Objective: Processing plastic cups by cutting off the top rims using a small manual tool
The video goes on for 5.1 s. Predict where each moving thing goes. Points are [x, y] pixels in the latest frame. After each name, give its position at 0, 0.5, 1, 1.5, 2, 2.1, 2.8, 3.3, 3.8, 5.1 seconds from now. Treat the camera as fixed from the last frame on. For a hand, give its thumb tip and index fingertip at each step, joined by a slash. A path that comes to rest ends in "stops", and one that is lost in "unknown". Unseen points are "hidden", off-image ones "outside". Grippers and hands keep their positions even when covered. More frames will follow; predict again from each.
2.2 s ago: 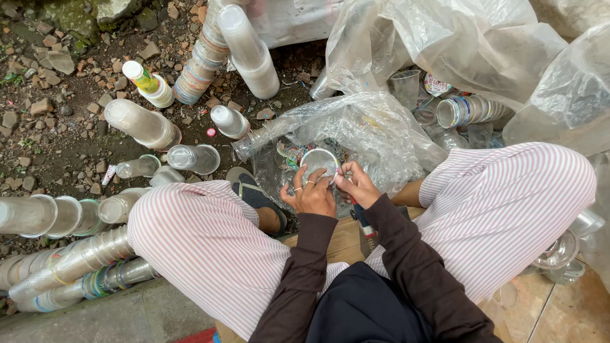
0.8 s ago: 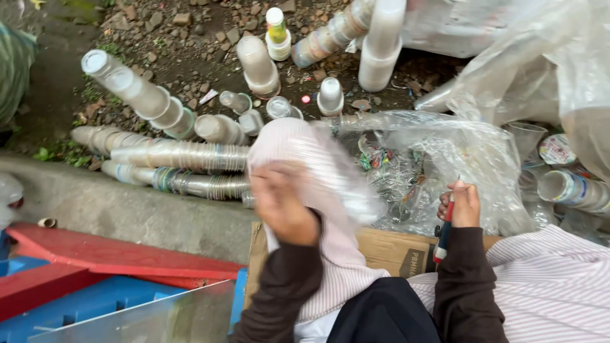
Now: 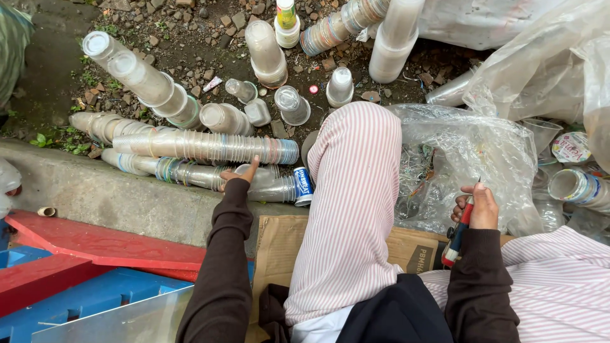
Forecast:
clear plastic cup: [244, 172] [269, 168] [234, 179] [245, 180] [238, 179] [243, 174] [241, 160] [262, 120] [284, 133] [264, 167]
short stack of clear cups: [266, 175] [266, 175] [266, 175] [266, 175] [291, 179] [292, 171] [293, 171] [298, 157] [294, 162] [281, 183]
left hand: [256, 155]/[228, 173] [276, 181]/[257, 154] [248, 176]/[221, 168] [244, 174]/[221, 168] [230, 177]/[229, 188] [236, 176]/[242, 184] [244, 154]/[218, 147] [273, 134]/[268, 113] [284, 130]/[281, 115] [280, 179]/[262, 166]
right hand: [482, 184]/[467, 188] [481, 185]/[467, 189] [479, 185]/[464, 189] [473, 188]/[460, 193] [473, 189]/[461, 194] [473, 187]/[461, 192] [475, 188]/[462, 193] [472, 188]/[460, 194] [468, 186]/[456, 193] [456, 191]/[448, 196]

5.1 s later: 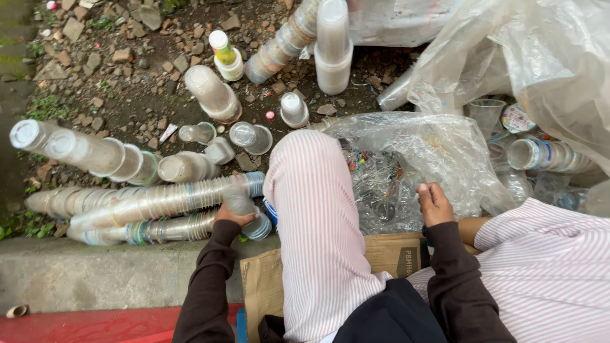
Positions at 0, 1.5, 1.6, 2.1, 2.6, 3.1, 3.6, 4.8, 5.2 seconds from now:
red and black utility knife: hidden hidden hidden [500, 170] [418, 254] [411, 216] [407, 215] [423, 196] [405, 199]
clear plastic cup with lid remnant: hidden hidden hidden [484, 136] [372, 164] [377, 172] [365, 176] stops
right hand: [423, 186]/[418, 193] [486, 118]/[491, 108] [480, 115]/[488, 105] [486, 163]/[497, 150] [397, 241]/[401, 232] [401, 212]/[405, 206] [393, 211]/[402, 197] [415, 192]/[417, 171] [400, 200]/[400, 190]

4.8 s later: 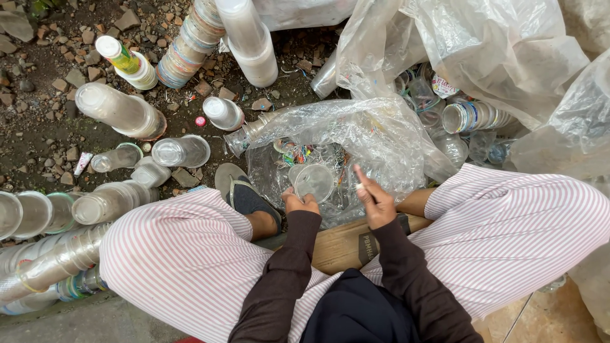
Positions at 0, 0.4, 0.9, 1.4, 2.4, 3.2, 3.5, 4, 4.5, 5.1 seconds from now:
red and black utility knife: [363, 193] [348, 199] [350, 206] [345, 205] [363, 196] [352, 218] [350, 201] [352, 195] [353, 201] [351, 204]
clear plastic cup with lid remnant: [311, 182] [311, 178] [309, 177] [309, 174] [312, 165] [314, 166] [316, 166] [328, 188] [312, 179] [325, 183]
left hand: [305, 193]/[293, 188] [314, 190]/[301, 189] [320, 191]/[320, 199] [316, 183]/[299, 184] [315, 177]/[281, 169] [326, 179]/[301, 173] [327, 183]/[327, 171] [325, 181]/[326, 181] [330, 178]/[332, 186] [328, 180]/[330, 186]
right hand: [356, 191]/[353, 169] [343, 201]/[342, 189] [335, 209]/[345, 194] [335, 208]/[337, 179] [359, 191]/[351, 168] [349, 197]/[338, 180] [350, 199]/[340, 182] [350, 196]/[348, 168] [349, 196]/[338, 175] [352, 194]/[347, 167]

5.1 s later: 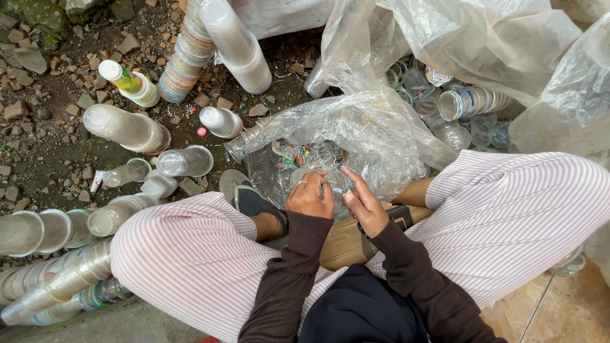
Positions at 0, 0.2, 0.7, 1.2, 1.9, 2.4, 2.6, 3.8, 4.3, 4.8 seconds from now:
red and black utility knife: [351, 202] [351, 196] [376, 197] [380, 203] [365, 194] [355, 202] [350, 199] [343, 195] [340, 193] [354, 211]
clear plastic cup with lid remnant: [321, 183] [319, 183] [345, 190] [355, 206] [336, 196] [334, 195] [327, 187] [313, 181] stops
left hand: [325, 180]/[326, 185] [326, 181]/[329, 189] [323, 176]/[332, 172] [345, 189]/[340, 193] [332, 190]/[333, 189] [329, 193]/[333, 188] [328, 192]/[331, 189] stops
right hand: [350, 192]/[344, 166] [349, 191]/[338, 170] [359, 190]/[359, 182] [380, 170]/[369, 169] [357, 188]/[348, 167] [346, 209]/[342, 181] [342, 204]/[335, 179] [341, 193]/[330, 176] [339, 192]/[331, 174] [350, 187]/[337, 173]

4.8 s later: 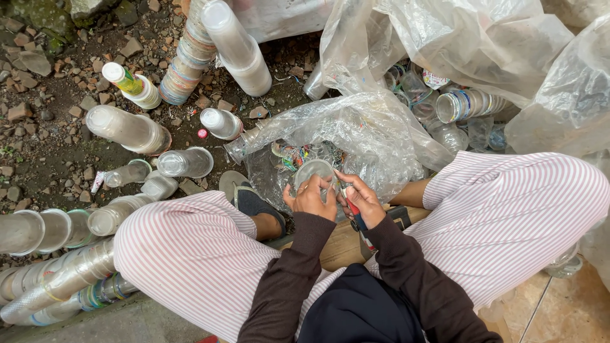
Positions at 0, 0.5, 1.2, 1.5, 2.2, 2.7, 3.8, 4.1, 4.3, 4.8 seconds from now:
red and black utility knife: [355, 211] [346, 196] [345, 195] [345, 196] [335, 194] [347, 193] [345, 191] [346, 193] [344, 190] [351, 175]
clear plastic cup with lid remnant: [315, 179] [315, 180] [320, 179] [316, 179] [321, 179] [322, 182] [314, 180] [315, 180] [318, 180] [326, 188]
left hand: [331, 188]/[329, 190] [329, 186]/[329, 178] [332, 191]/[331, 181] [326, 190]/[332, 176] [327, 193]/[334, 181] [332, 188]/[333, 194] [327, 185]/[326, 191] [326, 189]/[328, 188] [324, 189]/[328, 189] [341, 196]/[342, 197]
right hand: [350, 186]/[338, 172] [343, 194]/[339, 167] [345, 192]/[339, 168] [341, 200]/[336, 170] [335, 197]/[326, 178] [346, 190]/[340, 175] [343, 192]/[341, 183] [337, 197]/[339, 184] [335, 194]/[337, 184] [350, 172]/[346, 169]

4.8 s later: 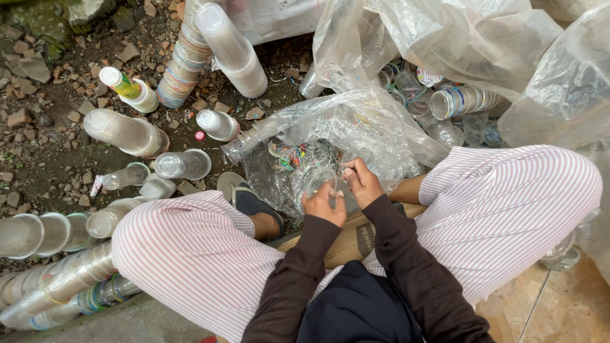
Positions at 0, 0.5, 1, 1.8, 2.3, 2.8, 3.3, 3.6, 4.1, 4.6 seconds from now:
red and black utility knife: [348, 174] [349, 191] [347, 190] [348, 190] [350, 178] [344, 189] [337, 188] [347, 174] [345, 183] [342, 182]
clear plastic cup with lid remnant: [324, 188] [311, 180] [313, 182] [312, 180] [324, 185] [310, 179] [309, 177] [319, 182] [313, 182] [314, 183]
left hand: [339, 196]/[339, 197] [326, 186]/[323, 175] [322, 188]/[325, 190] [326, 184]/[318, 196] [339, 196]/[336, 202] [321, 185]/[318, 189] [320, 188]/[323, 182] [332, 192]/[329, 193] [324, 184]/[320, 192] [322, 188]/[322, 180]
right hand: [347, 171]/[343, 169] [335, 192]/[334, 182] [328, 188]/[332, 179] [335, 189]/[333, 183] [337, 174]/[335, 171] [330, 189]/[327, 175] [331, 187]/[323, 172] [341, 169]/[332, 158] [335, 181]/[334, 176] [330, 183]/[331, 178]

